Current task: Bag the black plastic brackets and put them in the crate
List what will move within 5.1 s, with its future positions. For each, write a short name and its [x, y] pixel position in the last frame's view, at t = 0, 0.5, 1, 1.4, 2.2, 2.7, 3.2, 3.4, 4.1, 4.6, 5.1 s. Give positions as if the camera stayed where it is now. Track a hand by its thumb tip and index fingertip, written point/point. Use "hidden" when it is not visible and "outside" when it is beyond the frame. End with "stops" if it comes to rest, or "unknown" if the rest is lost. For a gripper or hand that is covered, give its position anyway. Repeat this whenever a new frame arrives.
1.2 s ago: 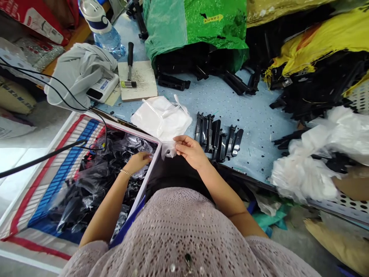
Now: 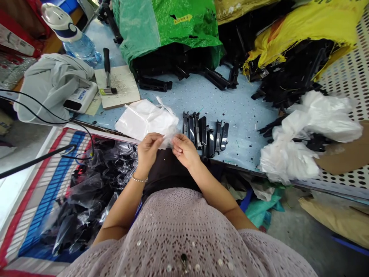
black plastic bracket pair: [187, 125] [186, 123] [186, 122] [179, 147] hidden hidden hidden hidden hidden hidden hidden
black plastic bracket pair: [199, 129] [199, 129] [199, 129] [199, 129] [196, 125] [193, 112] [164, 122] [176, 122] [176, 140] [162, 136] hidden
clear plastic bag: hidden hidden hidden hidden hidden hidden [157, 133] [159, 130] [166, 129] [159, 133] hidden
left hand: [161, 138]/[160, 140] [155, 139]/[160, 137] [159, 143]/[163, 134] [171, 164]/[184, 151] unknown
right hand: [172, 138]/[176, 138] [188, 134]/[190, 127] [189, 136]/[186, 133] [181, 155]/[180, 152] [204, 121]/[194, 118] [197, 126]/[199, 117] [171, 127]/[170, 130] [182, 130]/[178, 130] [180, 145]/[175, 143] [171, 155]/[166, 141] [208, 147]/[211, 145]

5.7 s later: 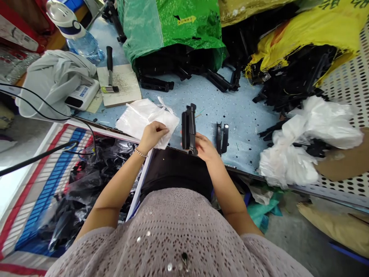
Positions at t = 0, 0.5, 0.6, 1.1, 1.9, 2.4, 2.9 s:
black plastic bracket pair: [189, 129] [190, 132] [184, 149] [146, 153] hidden hidden hidden
clear plastic bag: [166, 131] [170, 133] [172, 133] [144, 150] hidden hidden hidden
black plastic bracket pair: [222, 137] [222, 137] [222, 137] [222, 137] [209, 140] [169, 122] [172, 122]
left hand: [168, 130]/[165, 131] [160, 132]/[166, 129] [161, 134]/[167, 121] [157, 174]/[163, 165] [168, 133]/[167, 133] [166, 131]/[157, 131] [159, 128]/[157, 129]
right hand: [188, 137]/[184, 136] [191, 141]/[189, 141] [187, 153]/[182, 153] [182, 157]/[173, 152] [210, 150]/[215, 142] [177, 131]/[172, 131] [174, 132]/[172, 131]

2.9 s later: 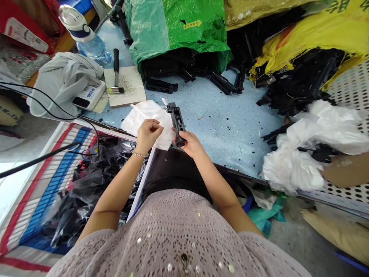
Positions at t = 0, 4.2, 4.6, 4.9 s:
black plastic bracket: hidden [194, 110] [196, 121] [197, 119]
left hand: [163, 129]/[161, 130] [197, 101]/[190, 94] [200, 113]/[198, 109] [199, 113]/[198, 109]
right hand: [178, 133]/[176, 132] [204, 115]/[199, 110] [205, 115]/[204, 122] [204, 122]/[203, 131]

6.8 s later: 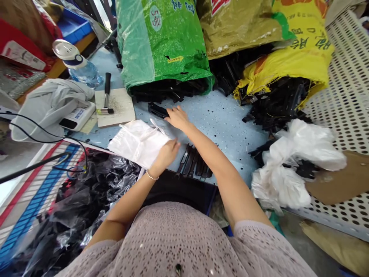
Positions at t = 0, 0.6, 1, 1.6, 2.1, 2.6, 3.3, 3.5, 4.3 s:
black plastic bracket: [159, 111] [179, 148] [171, 146] hidden hidden hidden hidden hidden hidden
black plastic bracket pair: hidden hidden hidden [183, 112] [178, 159] [168, 153] [171, 186] [187, 157] [160, 142]
left hand: [180, 142]/[180, 139] [184, 144]/[182, 147] [175, 143]/[172, 133] [176, 140]/[176, 133] [184, 146]/[184, 149] [173, 145]/[171, 143] [176, 171]/[181, 180] [165, 155]/[162, 151] [140, 148]/[140, 149]
right hand: [165, 119]/[166, 115] [185, 130]/[184, 142] [173, 146]/[176, 148] [191, 110]/[190, 118] [182, 138]/[185, 139] [185, 168]/[185, 169] [190, 183]/[181, 173] [195, 170]/[192, 162] [165, 152]/[162, 153]

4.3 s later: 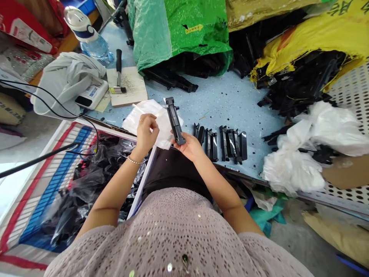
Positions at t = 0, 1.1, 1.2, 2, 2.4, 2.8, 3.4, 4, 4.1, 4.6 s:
black plastic bracket pair: [175, 121] [168, 133] [168, 134] hidden hidden hidden hidden hidden hidden hidden
black plastic bracket pair: [198, 135] [198, 135] [198, 135] [196, 143] [191, 125] [173, 122] [185, 123] [176, 125] [177, 125] [171, 138]
left hand: [155, 126]/[155, 127] [166, 154]/[179, 140] [170, 163]/[182, 150] [143, 149]/[143, 152] [166, 130]/[164, 132] [162, 128]/[163, 130] [162, 128]/[163, 131] [153, 128]/[155, 128] [152, 131]/[158, 130] [162, 142]/[171, 130]
right hand: [179, 131]/[177, 132] [174, 144]/[173, 150] [172, 149]/[171, 151] [205, 137]/[192, 133] [194, 139]/[196, 129] [175, 127]/[173, 129] [187, 130]/[183, 131] [177, 131]/[177, 135] [181, 132]/[180, 135] [176, 141]/[177, 144]

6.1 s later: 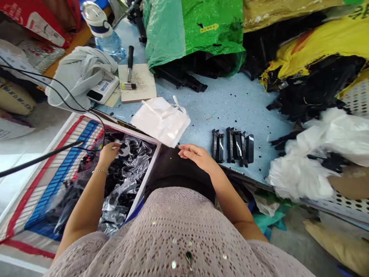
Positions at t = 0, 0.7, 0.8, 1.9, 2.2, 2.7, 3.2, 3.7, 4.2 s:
black plastic bracket pair: [217, 145] [218, 147] [216, 144] [181, 120] [191, 127] [173, 133] hidden hidden hidden
clear plastic bag: hidden hidden [176, 129] [165, 126] [170, 128] [171, 130] hidden hidden hidden
black plastic bracket pair: [233, 145] [233, 145] [233, 145] [233, 145] [233, 145] [233, 145] [234, 141] [227, 141] [193, 120]
left hand: [123, 146]/[121, 148] [176, 133]/[175, 132] [174, 129]/[172, 130] [157, 124]/[153, 124] [159, 126]/[166, 118] [178, 165]/[190, 154] [133, 137]/[123, 140] [166, 124]/[165, 123] [179, 131]/[174, 124]
right hand: [182, 151]/[178, 147] [219, 155]/[220, 153] [216, 151]/[214, 150] [181, 128]/[181, 131] [191, 137]/[187, 139] [176, 154]/[174, 149] [231, 146]/[231, 140] [231, 151]/[232, 145] [192, 134]/[190, 133]

